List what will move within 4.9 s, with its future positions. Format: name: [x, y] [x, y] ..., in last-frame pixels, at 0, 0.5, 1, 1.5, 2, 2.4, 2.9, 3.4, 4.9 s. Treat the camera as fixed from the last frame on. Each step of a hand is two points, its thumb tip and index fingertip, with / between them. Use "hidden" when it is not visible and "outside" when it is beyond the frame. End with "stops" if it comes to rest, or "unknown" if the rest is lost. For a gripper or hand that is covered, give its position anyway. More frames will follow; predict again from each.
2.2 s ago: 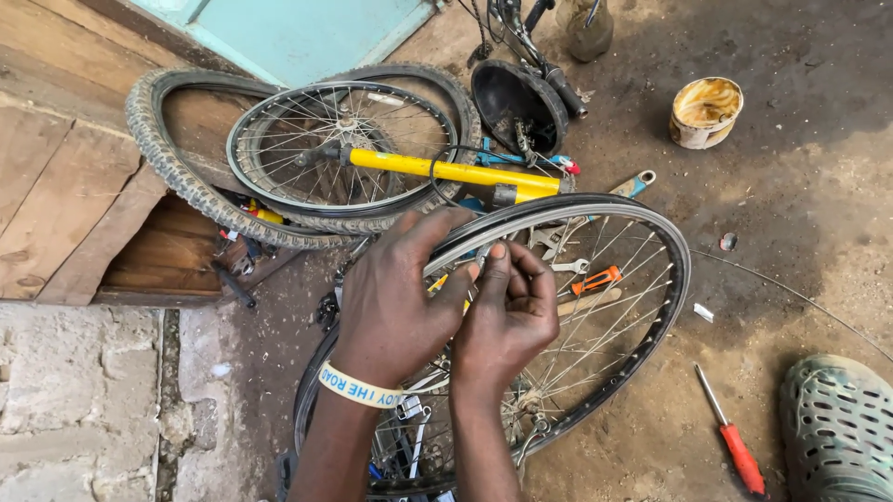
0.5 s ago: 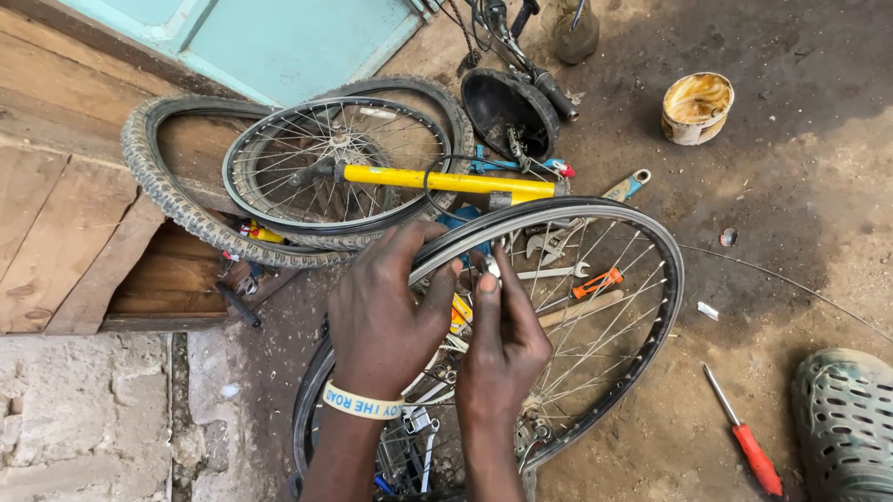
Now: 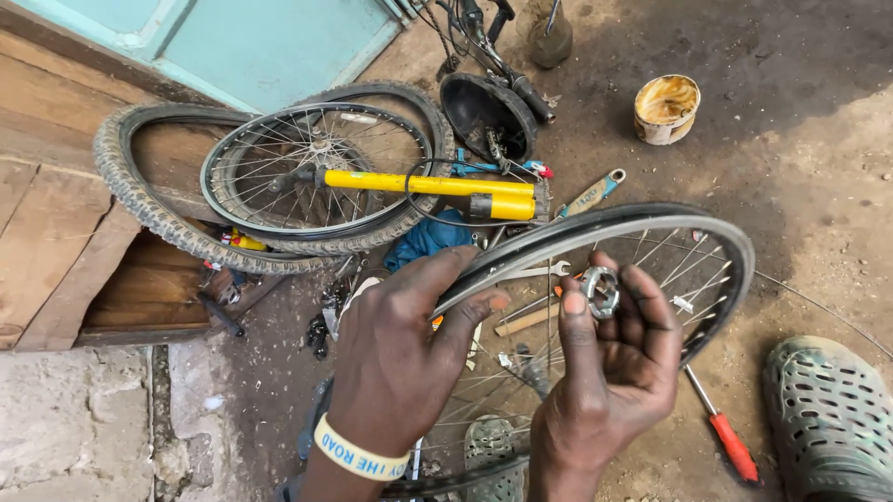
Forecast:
tireless spoked bicycle wheel: [537, 351] [567, 343] [577, 340] [584, 340] [580, 340] [577, 343] [598, 345] [599, 346] [566, 357]
round silver spoke wrench: [600, 293] [531, 258] [532, 263] [540, 266] [537, 266] [531, 268] [552, 278] [556, 276] [519, 285]
left hand: [502, 295]/[479, 257] [475, 264]/[456, 237] [483, 254]/[465, 240] [491, 258]/[471, 282] [492, 260]/[474, 278] [491, 261]/[460, 295] [527, 263]/[518, 237] [541, 256]/[524, 254] [508, 266]/[505, 261]
right hand: [572, 300]/[633, 276] [499, 266]/[548, 239] [503, 265]/[553, 249] [512, 269]/[570, 254] [512, 265]/[552, 256] [521, 271]/[547, 248] [574, 282]/[552, 271] [546, 292]/[572, 265] [512, 291]/[522, 262]

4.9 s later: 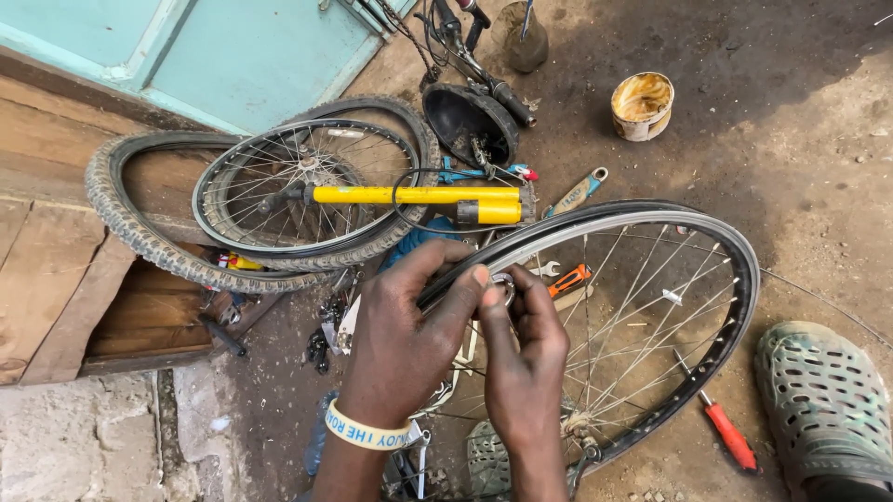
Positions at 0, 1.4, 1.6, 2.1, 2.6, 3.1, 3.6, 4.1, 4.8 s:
right hand: [491, 296]/[502, 267] [516, 310]/[513, 290] [522, 292]/[535, 291] [477, 319]/[513, 289] [517, 297]/[513, 278] [513, 304]/[505, 287] [506, 313]/[530, 287] [518, 293]/[530, 290] [511, 291]/[540, 295]

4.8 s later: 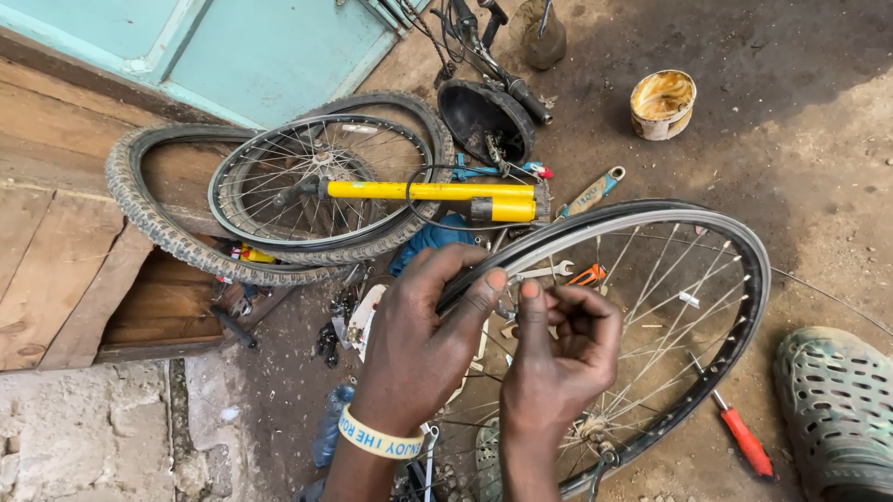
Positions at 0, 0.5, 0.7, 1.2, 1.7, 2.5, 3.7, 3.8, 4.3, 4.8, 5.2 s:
tireless spoked bicycle wheel: [553, 360] [553, 359] [554, 360] [558, 359] [557, 361] [568, 360] [577, 360] [579, 362] [581, 361] [573, 363] [571, 364]
round silver spoke wrench: [515, 294] [499, 298] [505, 296] [506, 302] [508, 302] [519, 324] [571, 289] [568, 289] [568, 285] [565, 285] [559, 288]
left hand: [499, 277]/[490, 266] [488, 273]/[490, 275] [494, 270]/[493, 271] [494, 272]/[494, 278] [493, 266]/[493, 269] [509, 272]/[501, 275] [526, 283]/[502, 306] [548, 283]/[508, 300] [554, 284]/[548, 241] [541, 290]/[544, 240] [545, 289]/[540, 243]
right hand: [530, 288]/[560, 293] [476, 320]/[511, 282] [518, 298]/[518, 289] [497, 313]/[511, 287] [512, 315]/[516, 298] [539, 346]/[521, 336] [601, 288]/[583, 276] [598, 283]/[585, 277] [588, 287]/[584, 269] [575, 297]/[586, 276] [570, 291]/[578, 275]

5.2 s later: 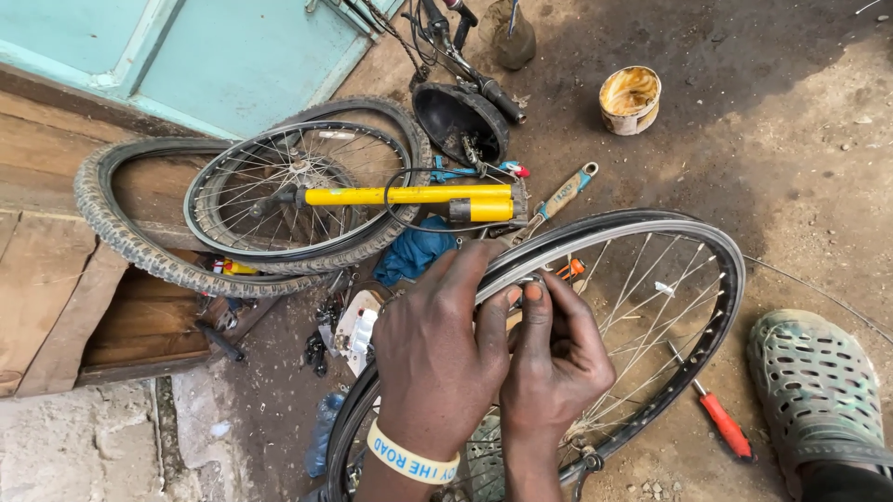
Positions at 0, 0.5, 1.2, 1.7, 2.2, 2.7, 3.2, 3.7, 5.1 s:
round silver spoke wrench: [526, 287] [512, 290] [514, 294] [508, 290] [506, 288] [497, 288] [506, 292] [495, 288] [503, 296]
left hand: [508, 290]/[502, 244] [485, 289]/[482, 256] [483, 302]/[488, 265] [487, 296]/[484, 251] [481, 293]/[478, 253] [471, 293]/[469, 259] [489, 293]/[479, 261] [476, 295]/[472, 262] [494, 288]/[476, 276]
right hand: [536, 290]/[544, 274] [501, 312]/[530, 282] [510, 308]/[525, 282] [528, 288]/[518, 272] [529, 294]/[511, 339] [512, 292]/[502, 274] [522, 283]/[524, 268] [516, 283]/[508, 340] [522, 298]/[525, 279]

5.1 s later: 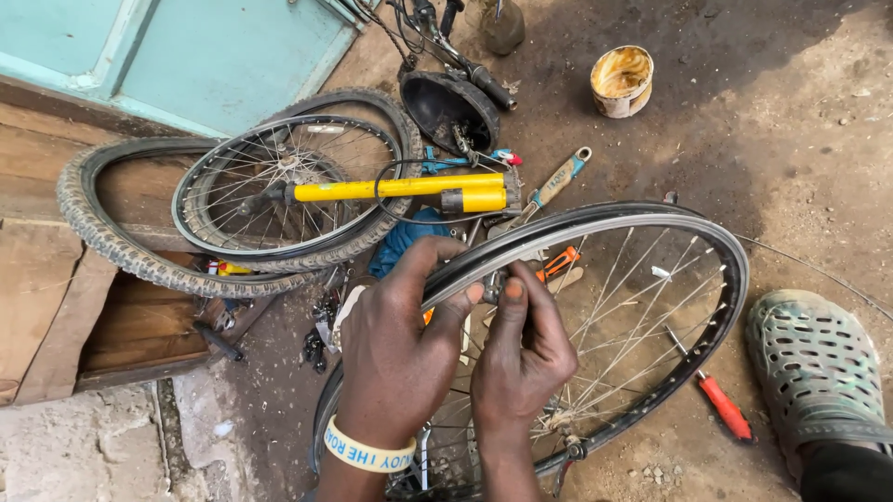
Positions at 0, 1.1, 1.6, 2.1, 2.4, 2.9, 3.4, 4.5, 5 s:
tireless spoked bicycle wheel: [530, 353] [524, 356] [512, 365] [514, 360] [517, 360] [520, 359] [530, 359] [508, 363] [505, 370]
round silver spoke wrench: [495, 286] [487, 286] [468, 286] [474, 287] [474, 289] [471, 289] [485, 293] [463, 298] [458, 297]
left hand: [483, 278]/[465, 266] [471, 283]/[464, 257] [443, 296]/[441, 252] [454, 286]/[442, 253] [458, 288]/[445, 253] [451, 298]/[449, 262] [464, 295]/[456, 267] [446, 292]/[441, 261] [438, 296]/[433, 264]
right hand: [514, 287]/[518, 268] [506, 272]/[508, 263] [485, 274]/[474, 335] [494, 290]/[482, 276] [485, 278]/[489, 265] [477, 300]/[457, 286] [491, 309]/[503, 277] [454, 317]/[476, 271] [470, 283]/[472, 269]

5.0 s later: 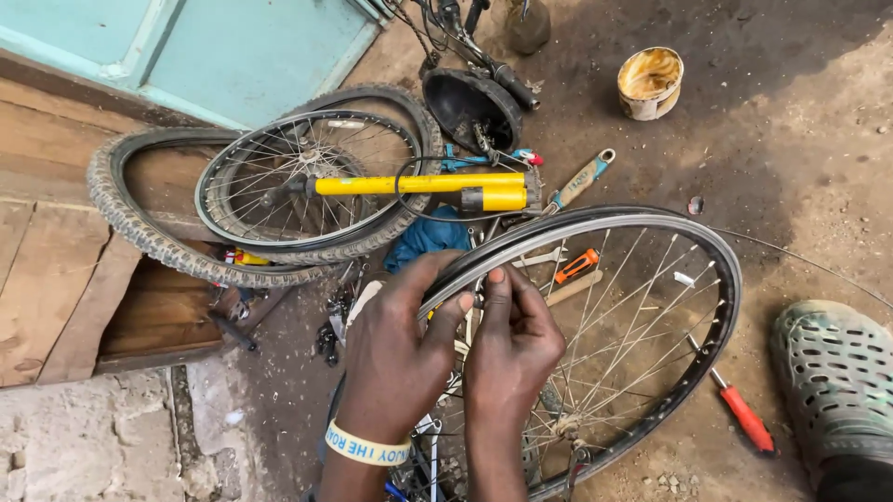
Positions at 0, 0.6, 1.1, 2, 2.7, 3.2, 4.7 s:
tireless spoked bicycle wheel: [533, 365] [542, 364] [548, 363] [540, 362] [546, 359] [550, 360] [553, 364]
round silver spoke wrench: [483, 291] [494, 288] [492, 290] [493, 304] [533, 270] [542, 268] [523, 299]
left hand: [469, 288]/[462, 257] [473, 290]/[471, 268] [473, 294]/[466, 291] [466, 271]/[465, 264] [480, 266]/[471, 270] [484, 267]/[475, 272] [520, 261]/[515, 259]
right hand: [496, 278]/[497, 264] [523, 274]/[495, 320] [503, 280]/[480, 310] [498, 318]/[494, 315] [559, 267]/[548, 264] [560, 257]/[555, 251] [503, 322]/[538, 284]

